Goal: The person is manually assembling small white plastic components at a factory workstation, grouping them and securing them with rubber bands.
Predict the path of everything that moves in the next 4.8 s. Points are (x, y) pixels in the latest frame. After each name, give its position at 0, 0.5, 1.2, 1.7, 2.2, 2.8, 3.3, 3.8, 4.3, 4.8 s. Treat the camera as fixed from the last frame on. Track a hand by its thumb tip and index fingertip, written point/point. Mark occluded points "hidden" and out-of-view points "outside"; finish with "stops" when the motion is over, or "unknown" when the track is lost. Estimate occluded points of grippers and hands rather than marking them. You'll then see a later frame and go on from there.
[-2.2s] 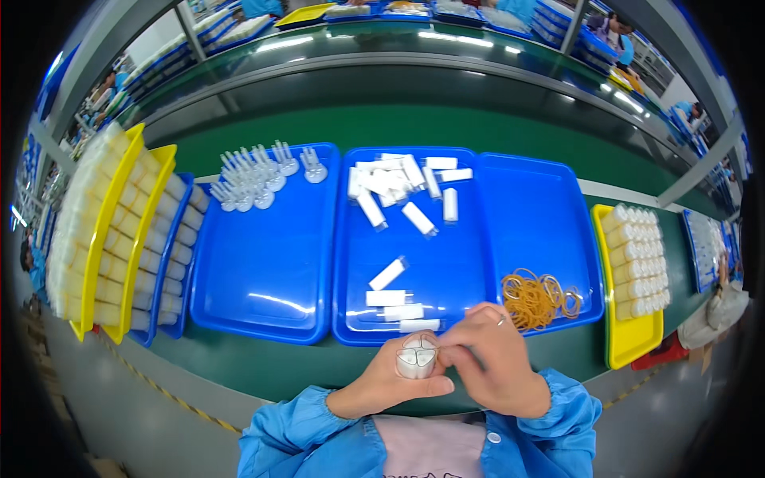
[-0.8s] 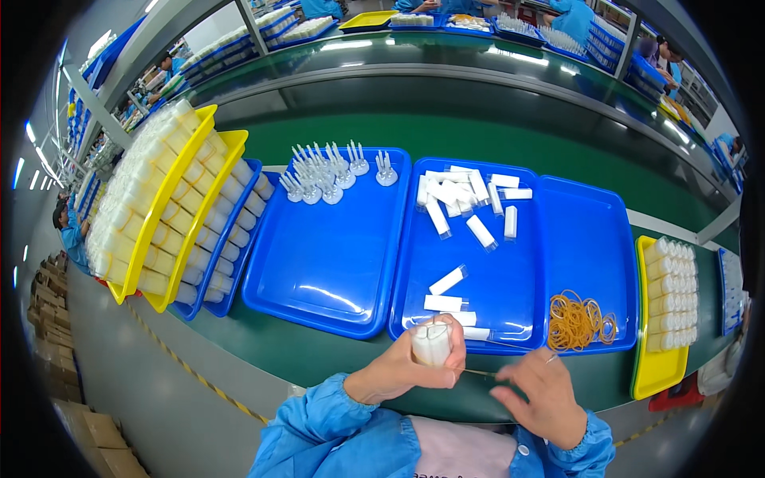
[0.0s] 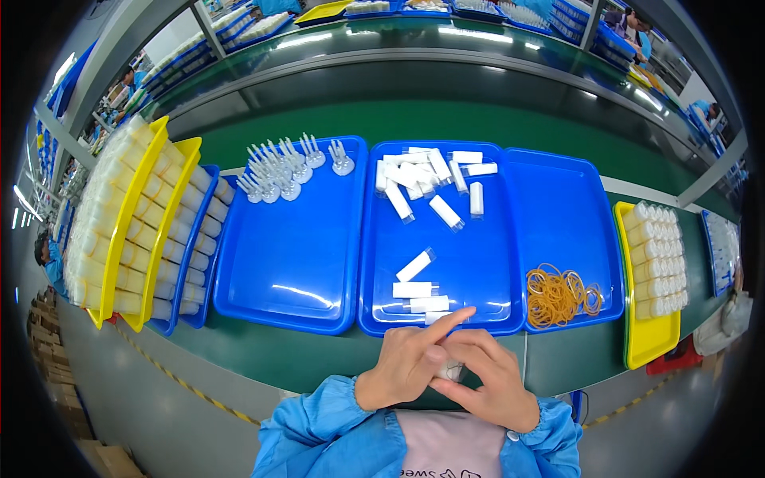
bundle of white plastic tubes: (448, 368) (464, 354) (467, 353) (468, 360) (471, 359) (646, 341) (676, 336) (676, 318) stops
pronged plastic base: hidden hidden hidden hidden hidden hidden hidden (336, 183) (343, 299) (331, 323)
left hand: (441, 356)/(463, 307) (454, 346)/(461, 290) (450, 351)/(442, 284) (455, 373)/(461, 303) (462, 371)/(460, 301) (329, 179)/(329, 162) (326, 153)/(329, 143) (325, 200)/(325, 195) (337, 317)/(328, 302) (329, 338)/(321, 323)
right hand: (438, 385)/(439, 350) (448, 374)/(455, 329) (447, 377)/(453, 328) (444, 382)/(451, 341) (449, 379)/(454, 343) (636, 354)/(658, 337) (671, 334)/(685, 329) (674, 317)/(689, 311) (560, 318)/(567, 310) (437, 264)/(431, 250)

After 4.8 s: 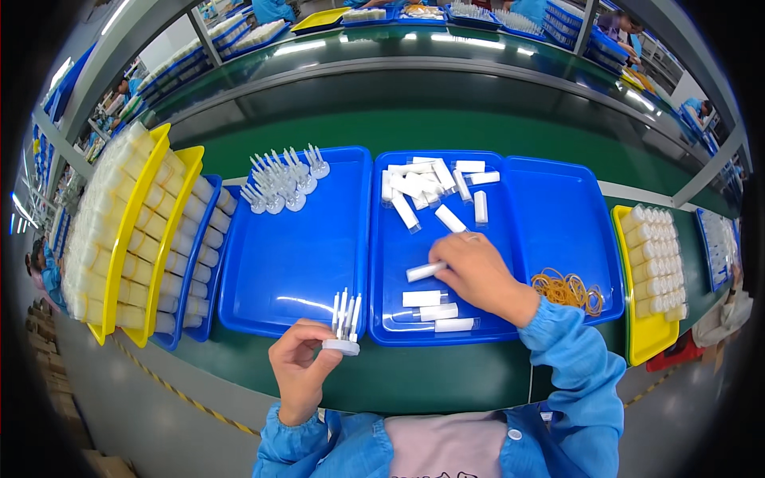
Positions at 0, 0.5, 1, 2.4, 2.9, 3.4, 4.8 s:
pronged plastic base: (343, 335) (411, 362) (422, 363) (417, 355) (425, 359) (435, 363) (366, 334)
white plastic tube: (424, 271) (477, 297) (467, 309) (436, 341) (448, 345) (448, 352) hidden
white plastic tube: (454, 325) (454, 325) (454, 325) (483, 284) (471, 301) (475, 313) (364, 303)
left hand: (342, 350)/(332, 335) (402, 369)/(403, 356) (411, 368)/(414, 361) (405, 364)/(413, 358) (414, 366)/(423, 358) (426, 377)/(440, 371) (361, 340)/(350, 331)
right hand: (443, 273)/(436, 259) (492, 273)/(482, 277) (478, 285)/(465, 286) (499, 256)/(488, 260) (483, 270)/(477, 276) (495, 282)/(499, 279) (440, 292)/(435, 273)

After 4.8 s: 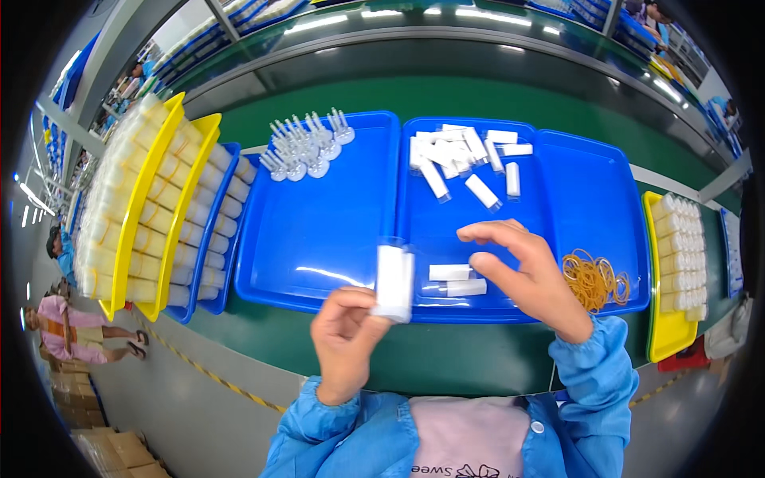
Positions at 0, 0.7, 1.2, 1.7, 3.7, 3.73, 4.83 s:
pronged plastic base: (391, 308) (426, 326) (440, 349) (442, 351) (457, 340) (457, 342) (475, 362)
white plastic tube: (391, 275) (449, 308) (467, 334) hidden hidden hidden hidden
white plastic tube: (449, 272) (479, 255) (487, 289) (463, 326) (479, 320) (479, 322) hidden
white plastic tube: (466, 287) (466, 287) (466, 287) hidden (486, 267) (487, 269) hidden
left hand: (385, 315)/(374, 304) (414, 331)/(424, 322) (425, 359)/(440, 353) (433, 345)/(437, 331) (435, 349)/(462, 337) (436, 350)/(463, 338) (466, 378)/(486, 308)
right hand: (472, 266)/(467, 245) (498, 228)/(487, 239) (499, 257)/(492, 270) (473, 297)/(466, 301) (494, 253)/(482, 228) (496, 253)/(484, 230) (513, 323)/(508, 291)

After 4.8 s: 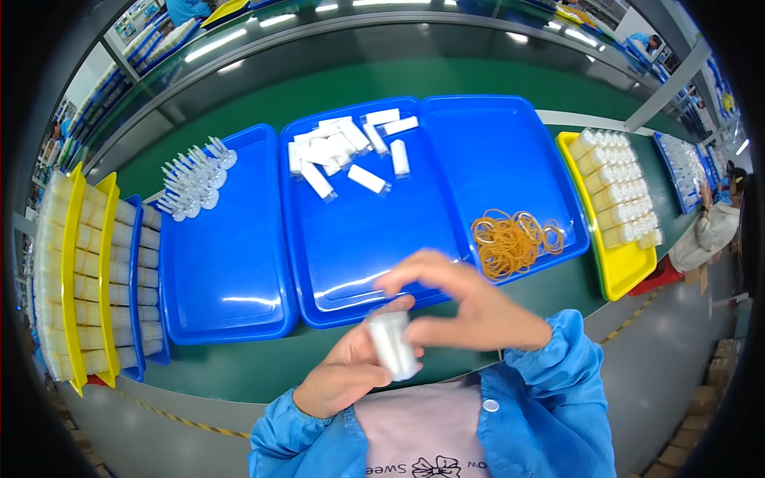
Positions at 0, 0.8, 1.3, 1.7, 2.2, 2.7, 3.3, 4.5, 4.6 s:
pronged plastic base: (398, 356) (348, 347) (394, 361) (394, 350) (337, 347) (399, 344) (417, 338) (622, 285) (629, 282)
tan rubber band: hidden (561, 216) (424, 335) (413, 337) (397, 338) (394, 343) hidden hidden hidden
left hand: (390, 375)/(397, 297) (358, 349)/(375, 297) (434, 373)/(417, 336) (408, 364)/(408, 340) (318, 342)/(352, 294) (412, 354)/(389, 280) (407, 332)/(405, 275) (223, 261)/(216, 251) (224, 273)/(218, 265)
right hand: (418, 310)/(402, 278) (568, 204)/(572, 207) (432, 332)/(439, 322) (388, 402)/(390, 396) (500, 343)/(467, 335) (410, 361)/(399, 334) (409, 358)/(404, 316) (624, 298)/(640, 278) (634, 290)/(648, 273)

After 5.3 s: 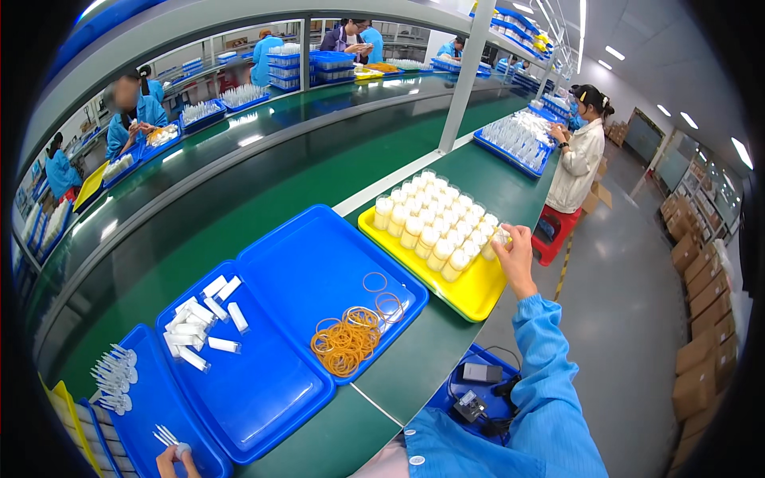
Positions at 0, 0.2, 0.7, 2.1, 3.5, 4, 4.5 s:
pronged plastic base: (176, 445) (176, 446) (194, 452) (275, 457) (278, 459) (280, 461) (240, 452)
white plastic tube: hidden hidden hidden (255, 391) (271, 443) (271, 444) (226, 430)
left hand: (183, 451)/(174, 448) (183, 453)/(175, 450) (207, 462)/(193, 458) (278, 466)/(267, 459) (280, 460)/(265, 457) (280, 461)/(267, 459) (242, 456)/(228, 451)
right hand: (495, 243)/(505, 226) (498, 238)/(506, 221) (228, 344)/(200, 318) (248, 368)/(240, 361) (257, 426)/(252, 416) (261, 434)/(253, 423) (285, 387)/(261, 375)

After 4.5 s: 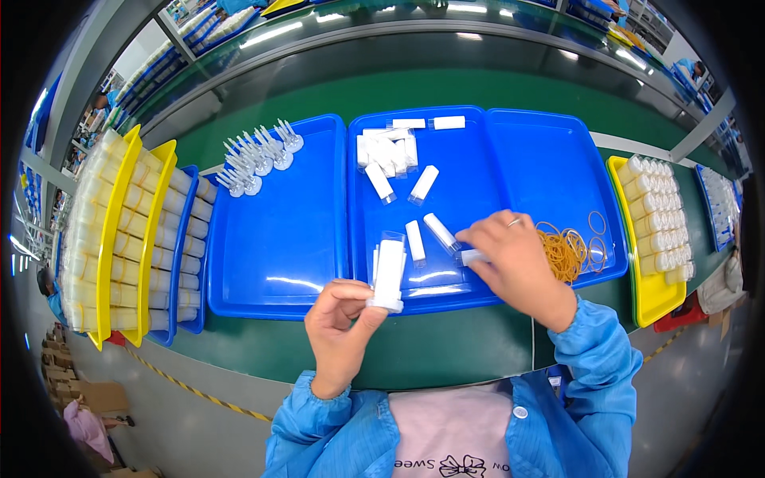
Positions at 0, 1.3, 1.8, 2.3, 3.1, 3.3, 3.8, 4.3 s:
pronged plastic base: (385, 302) (419, 327) (362, 295) (395, 323) (404, 333) (419, 340) (376, 321) (374, 332)
white plastic tube: (388, 270) (445, 312) hidden hidden hidden hidden hidden hidden
white plastic tube: (473, 257) (435, 298) (375, 269) (419, 301) (433, 313) (442, 325) hidden hidden
white plastic tube: (440, 232) (440, 232) (417, 240) (442, 231) (449, 264) (457, 282) (387, 291) (391, 303)
left hand: (383, 308)/(369, 294) (416, 321)/(409, 300) (361, 298)/(354, 285) (386, 325)/(392, 314) (398, 336)/(406, 326) (409, 344)/(425, 336) (368, 324)/(359, 312) (368, 334)/(369, 320)
right hand: (476, 261)/(463, 234) (443, 284)/(435, 261) (434, 241)/(428, 218) (462, 216)/(446, 206) (464, 250)/(449, 241) (469, 270)/(454, 261) (421, 259)/(404, 233) (436, 204)/(427, 222)

